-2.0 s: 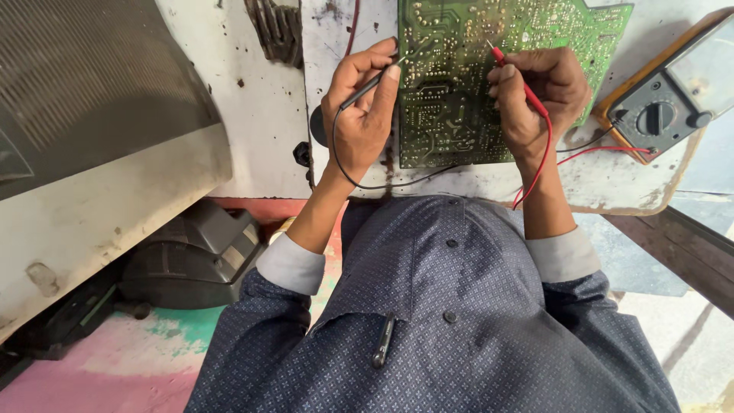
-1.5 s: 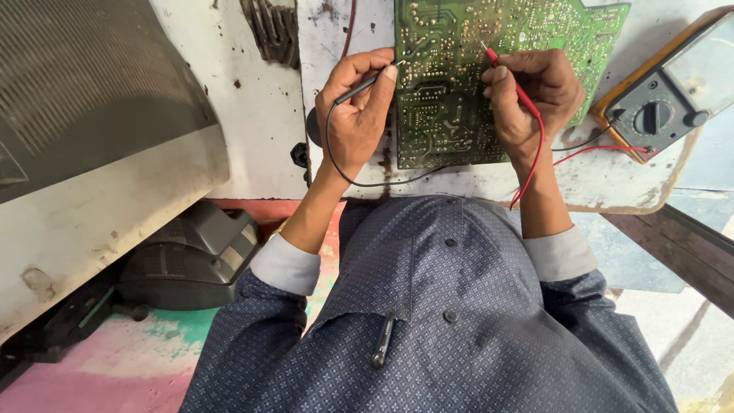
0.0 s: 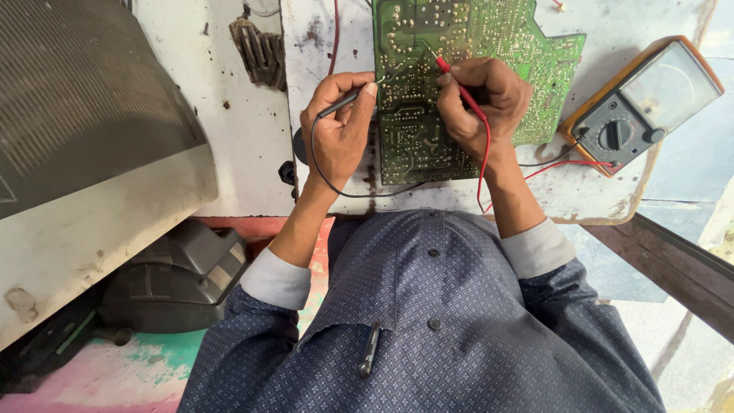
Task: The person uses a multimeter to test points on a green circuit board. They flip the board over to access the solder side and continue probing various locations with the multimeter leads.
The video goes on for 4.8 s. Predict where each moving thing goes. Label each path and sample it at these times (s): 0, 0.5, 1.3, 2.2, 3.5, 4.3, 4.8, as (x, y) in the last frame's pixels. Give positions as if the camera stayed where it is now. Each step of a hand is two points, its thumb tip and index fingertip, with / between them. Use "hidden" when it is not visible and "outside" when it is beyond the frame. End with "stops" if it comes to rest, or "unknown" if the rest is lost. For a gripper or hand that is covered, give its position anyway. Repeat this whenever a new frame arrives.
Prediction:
red multimeter probe: (461, 89) (459, 90) (446, 89) (444, 89) (441, 88) (429, 115) (428, 115)
right hand: (451, 75)/(459, 79) (449, 76)/(457, 82) (432, 72)/(442, 81) (428, 79)/(438, 82) (430, 74)/(442, 84) (418, 101)/(430, 104) (419, 102)/(430, 106)

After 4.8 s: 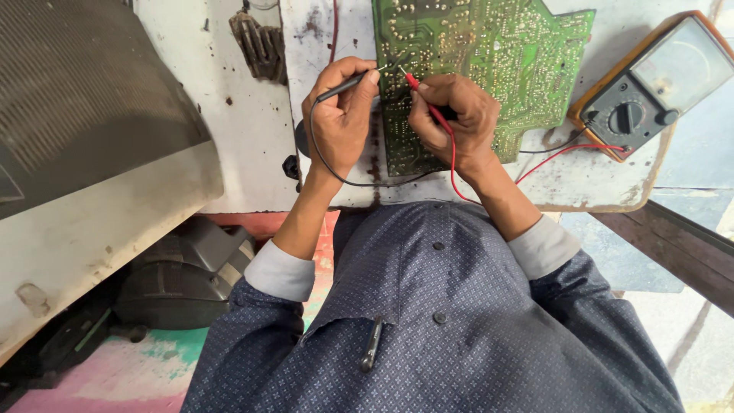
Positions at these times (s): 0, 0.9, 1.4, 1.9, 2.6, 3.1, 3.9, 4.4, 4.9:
red multimeter probe: (430, 104) (411, 117) (413, 110) (406, 113) (413, 117) (415, 116) (415, 106) (417, 104) (419, 45)
black multimeter probe: (345, 85) (306, 94) (313, 88) (312, 88) (330, 90) (326, 90) (340, 83) stops
left hand: (373, 74)/(369, 66) (344, 78)/(340, 73) (348, 72)/(342, 69) (346, 76)/(339, 69) (363, 78)/(362, 70) (358, 79)/(355, 71) (366, 73)/(361, 63) stops
right hand: (420, 91)/(431, 95) (392, 117)/(410, 109) (393, 112)/(403, 98) (391, 113)/(400, 105) (407, 97)/(416, 109) (406, 96)/(419, 112) (409, 90)/(416, 95) (409, 87)/(417, 92) (405, 26)/(415, 32)

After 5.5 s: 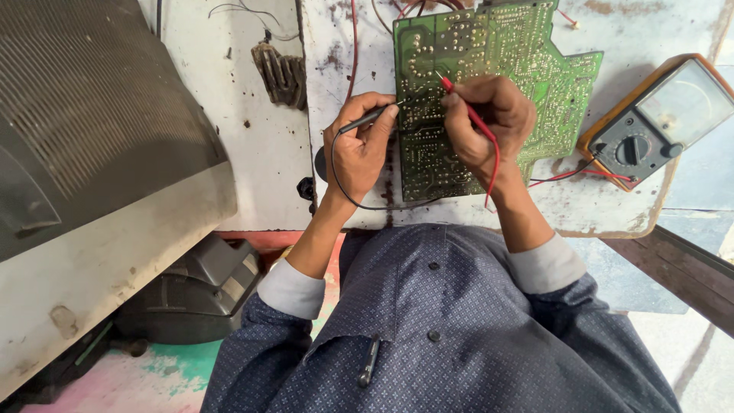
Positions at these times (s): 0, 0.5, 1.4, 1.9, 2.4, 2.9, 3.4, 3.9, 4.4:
red multimeter probe: (469, 109) (467, 108) (479, 78) (467, 82) (467, 82) (467, 82) (474, 79) (472, 83) (480, 80)
black multimeter probe: (366, 118) (364, 118) (359, 120) (345, 122) (349, 121) (352, 122) (354, 121) (354, 122) (366, 118)
right hand: (457, 92)/(465, 96) (454, 97)/(465, 93) (470, 65)/(477, 67) (452, 80)/(473, 77) (452, 79)/(472, 77) (455, 78)/(472, 71) (463, 71)/(480, 68) (458, 76)/(473, 70) (471, 64)/(481, 67)

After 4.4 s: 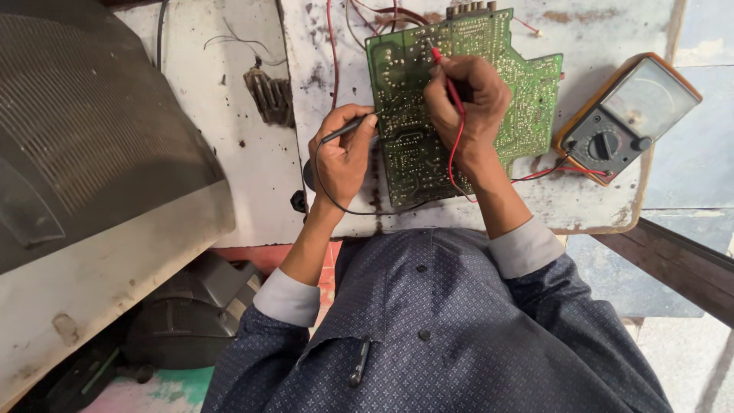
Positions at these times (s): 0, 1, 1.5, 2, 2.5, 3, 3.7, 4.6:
red multimeter probe: (450, 84) (418, 153) (453, 94) (451, 82) (431, 100) (430, 104) (432, 105) (457, 180)
right hand: (440, 70)/(449, 71) (409, 144)/(411, 139) (442, 82)/(455, 85) (440, 70)/(453, 75) (422, 90)/(433, 94) (419, 96)/(431, 99) (422, 93)/(436, 100) (448, 174)/(451, 168)

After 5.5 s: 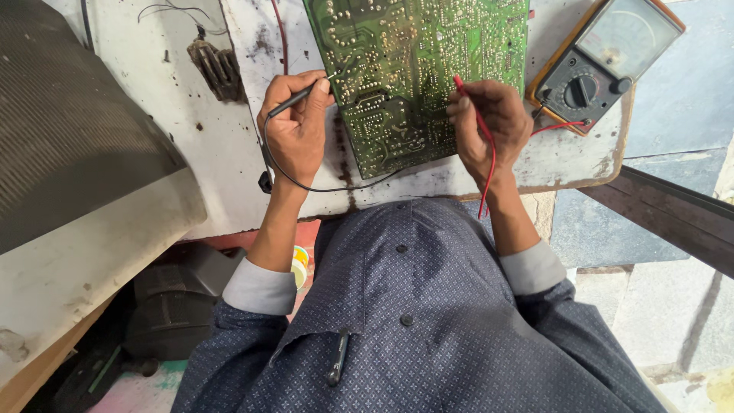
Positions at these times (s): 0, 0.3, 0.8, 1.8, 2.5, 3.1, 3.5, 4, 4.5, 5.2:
red multimeter probe: (473, 107) (471, 92) (470, 90) (480, 106) (495, 124) (496, 120) stops
right hand: (465, 96)/(471, 90) (458, 73)/(468, 80) (457, 71)/(467, 81) (470, 89)/(477, 84) (481, 110)/(490, 113) (485, 101)/(495, 110) stops

